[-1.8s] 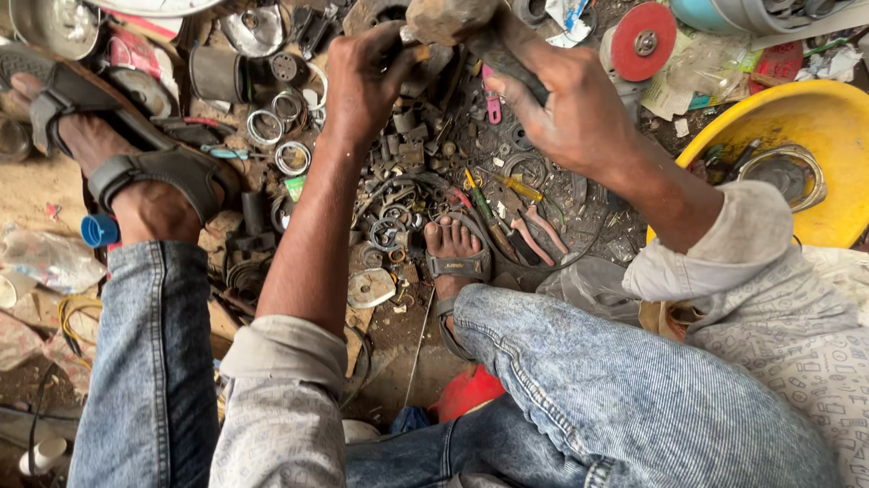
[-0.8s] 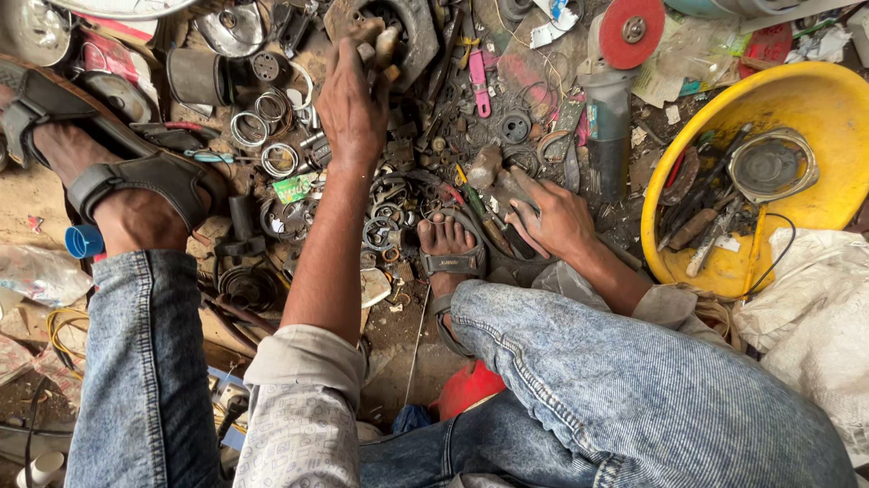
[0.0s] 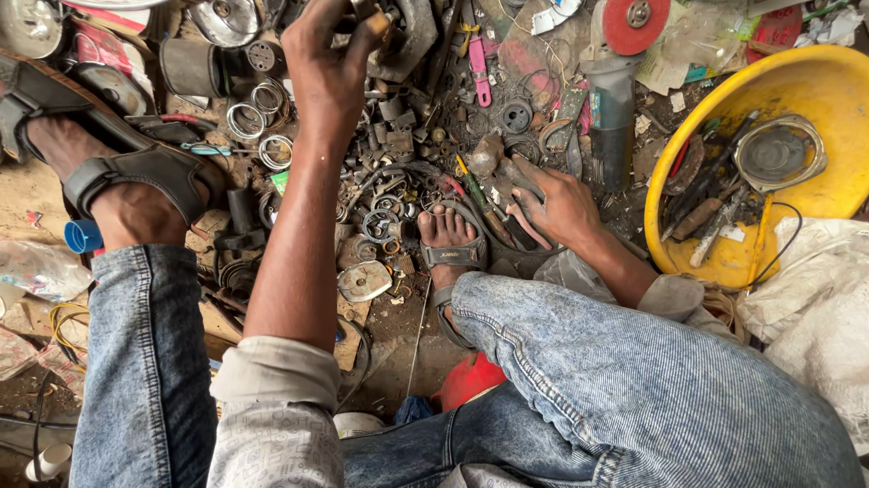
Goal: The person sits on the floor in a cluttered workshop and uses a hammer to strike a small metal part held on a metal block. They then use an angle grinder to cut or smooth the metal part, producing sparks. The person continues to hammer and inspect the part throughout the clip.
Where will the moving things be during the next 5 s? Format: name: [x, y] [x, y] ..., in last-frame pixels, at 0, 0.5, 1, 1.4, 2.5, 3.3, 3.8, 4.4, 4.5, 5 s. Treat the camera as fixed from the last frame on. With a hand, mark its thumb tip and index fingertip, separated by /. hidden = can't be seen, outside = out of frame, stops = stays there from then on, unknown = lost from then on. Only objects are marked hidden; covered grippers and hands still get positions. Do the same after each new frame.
hammer with dark handle: [520, 180] [524, 181] [525, 168] [524, 138] [521, 167] [511, 192] [509, 200] [507, 210] stops
small rusty metal part: [386, 24] hidden hidden hidden [380, 30] [383, 80] [493, 357] outside outside outside
steel chisel: [361, 9] [371, 4] [375, 9] [381, 10] [360, 125] [369, 217] [377, 311] stops
left hand: [374, 19]/[372, 1] [382, 15]/outside [391, 18]/outside [390, 25]/outside [367, 121]/[357, 115] [369, 78]/[382, 67] [454, 386]/[482, 295] outside outside outside
right hand: [517, 193]/[517, 154] [516, 192]/[518, 154] [518, 183]/[520, 144] [514, 155]/[514, 112] [518, 181]/[523, 142] [508, 198]/[512, 175] [620, 440]/[614, 394] outside outside outside

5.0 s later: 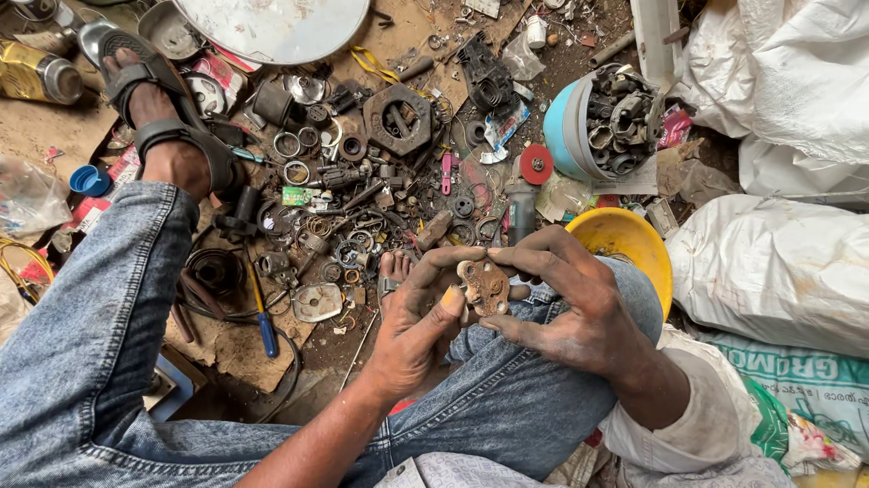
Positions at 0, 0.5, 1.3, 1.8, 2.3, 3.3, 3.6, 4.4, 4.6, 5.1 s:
small rusty metal part: [486, 287] [493, 290] [444, 264] [378, 142] [346, 68] [354, 75] [357, 66] stops
steel chisel: [363, 197] [363, 197] [363, 197] [363, 197] [363, 197] [363, 197] [363, 197] [371, 56] [374, 33] [367, 43]
left hand: [459, 293]/[481, 252] [469, 300]/[482, 253] [448, 283]/[437, 250] [384, 187]/[375, 178] [344, 164]/[338, 158] [301, 186]/[294, 173] [284, 179]/[277, 166] [346, 130]/[333, 100] [365, 135]/[353, 82] [371, 125]/[364, 82]
right hand: [489, 327]/[496, 253] [493, 324]/[501, 255] [467, 302]/[455, 245] [398, 155]/[388, 143] [362, 93]/[366, 80] [362, 120]/[364, 74] [368, 123]/[373, 84] [393, 100]/[396, 94] [396, 75]/[403, 67] [382, 83]/[382, 72]

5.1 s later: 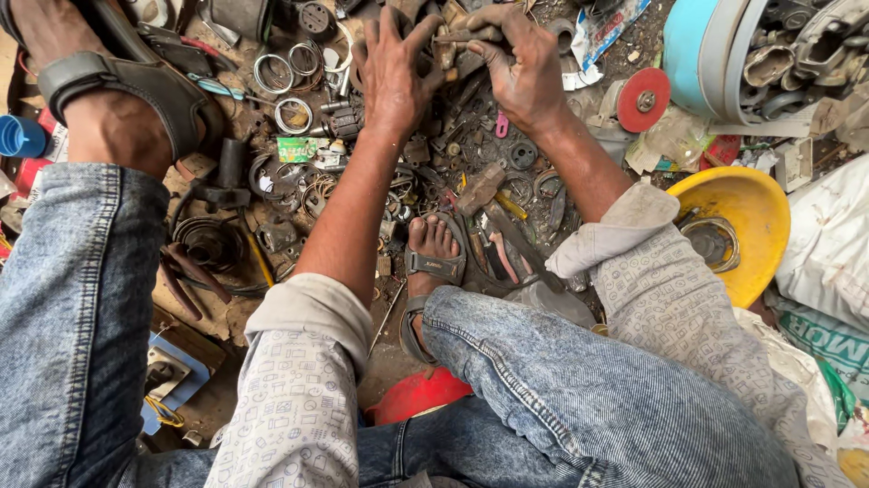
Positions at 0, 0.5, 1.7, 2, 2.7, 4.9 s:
small rusty metal part: [445, 49] [445, 49] [445, 49] [445, 49] [445, 49] [462, 34]
steel chisel: [468, 37] [459, 37] [469, 34] [494, 27] [465, 48] [451, 18]
left hand: [439, 78]/[434, 13] [437, 77]/[430, 15] [438, 80]/[431, 21] [448, 74]/[414, 26] [441, 90]/[410, 31] [443, 19]/[444, 9]
right hand: [468, 37]/[471, 22] [463, 41]/[458, 23] [475, 36]/[472, 23] [498, 31]/[502, 19] [449, 53]/[465, 36] [458, 47]/[461, 25]

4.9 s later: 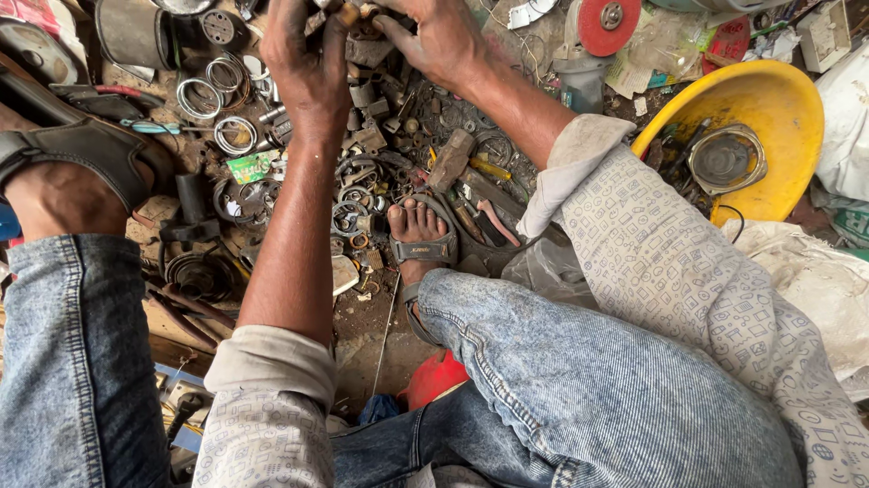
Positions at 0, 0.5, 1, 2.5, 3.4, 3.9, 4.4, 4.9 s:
hammer with dark handle: [486, 190] [486, 190] [486, 190] hidden [491, 14] [486, 9] outside [467, 166]
steel chisel: [323, 11] [324, 12] [327, 10] [325, 10] [299, 4] outside [301, 1] [274, 26]
left hand: [340, 6]/outside [343, 2]/outside outside [355, 10]/outside outside outside outside [304, 27]/[291, 14]

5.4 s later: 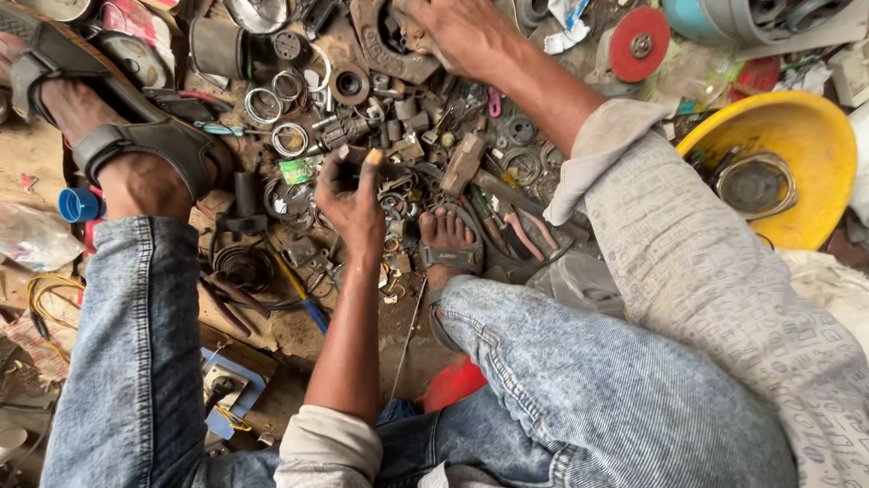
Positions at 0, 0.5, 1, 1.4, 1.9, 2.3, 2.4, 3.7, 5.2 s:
steel chisel: [353, 165] [341, 148] [336, 118] [347, 81] [351, 85] [357, 36] [368, 29] [375, 38] [387, 35]
left hand: [369, 159]/[352, 150] [360, 139]/[349, 137] [343, 116]/[328, 103] [344, 83]/[331, 67] [344, 89]/[333, 75] [365, 42]/[354, 29] [378, 30]/[370, 20] [395, 31]/[383, 15] [409, 35]/[392, 9]
right hand: [418, 40]/outside [405, 52]/[410, 18] [416, 55]/[420, 27] [422, 46]/[428, 28] [424, 50]/[436, 28] [426, 58]/[442, 26] [436, 59]/[453, 34] [554, 152]/[545, 113] [511, 205]/[518, 171]

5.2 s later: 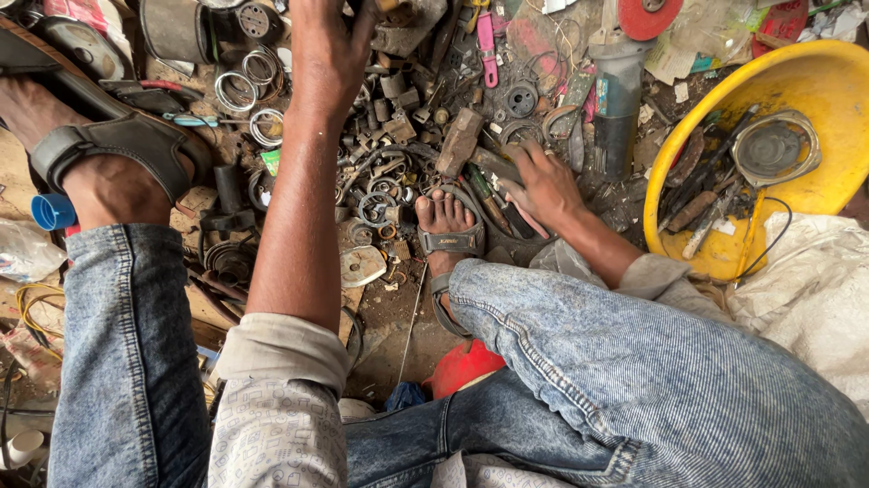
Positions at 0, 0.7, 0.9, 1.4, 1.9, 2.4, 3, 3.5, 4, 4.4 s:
hammer with dark handle: [500, 167] [507, 43] [518, 38] [507, 150] [506, 192] stops
steel chisel: [350, 8] [371, 24] [347, 10] [340, 78] [365, 166] [375, 168] stops
angle grinder with red disc: [619, 84] [619, 84] [619, 84] [619, 84] [619, 84] [639, 75] hidden outside outside [600, 41]
left hand: [378, 5]/outside [378, 24]/outside [355, 7]/outside [358, 83]/[359, 74] [377, 173]/[362, 158] [453, 178]/[444, 160] [585, 229]/[556, 136] [551, 196]/[552, 139] [385, 27]/[382, 2] [401, 38]/outside
right hand: [503, 185]/[509, 148] [516, 76]/[522, 9] [522, 62]/outside [510, 173]/[512, 133] [484, 111]/[490, 90] [590, 125]/[636, 92] [643, 127]/[632, 62] [633, 103]/[631, 54] [613, 124]/[626, 68] [545, 130]/[581, 53]

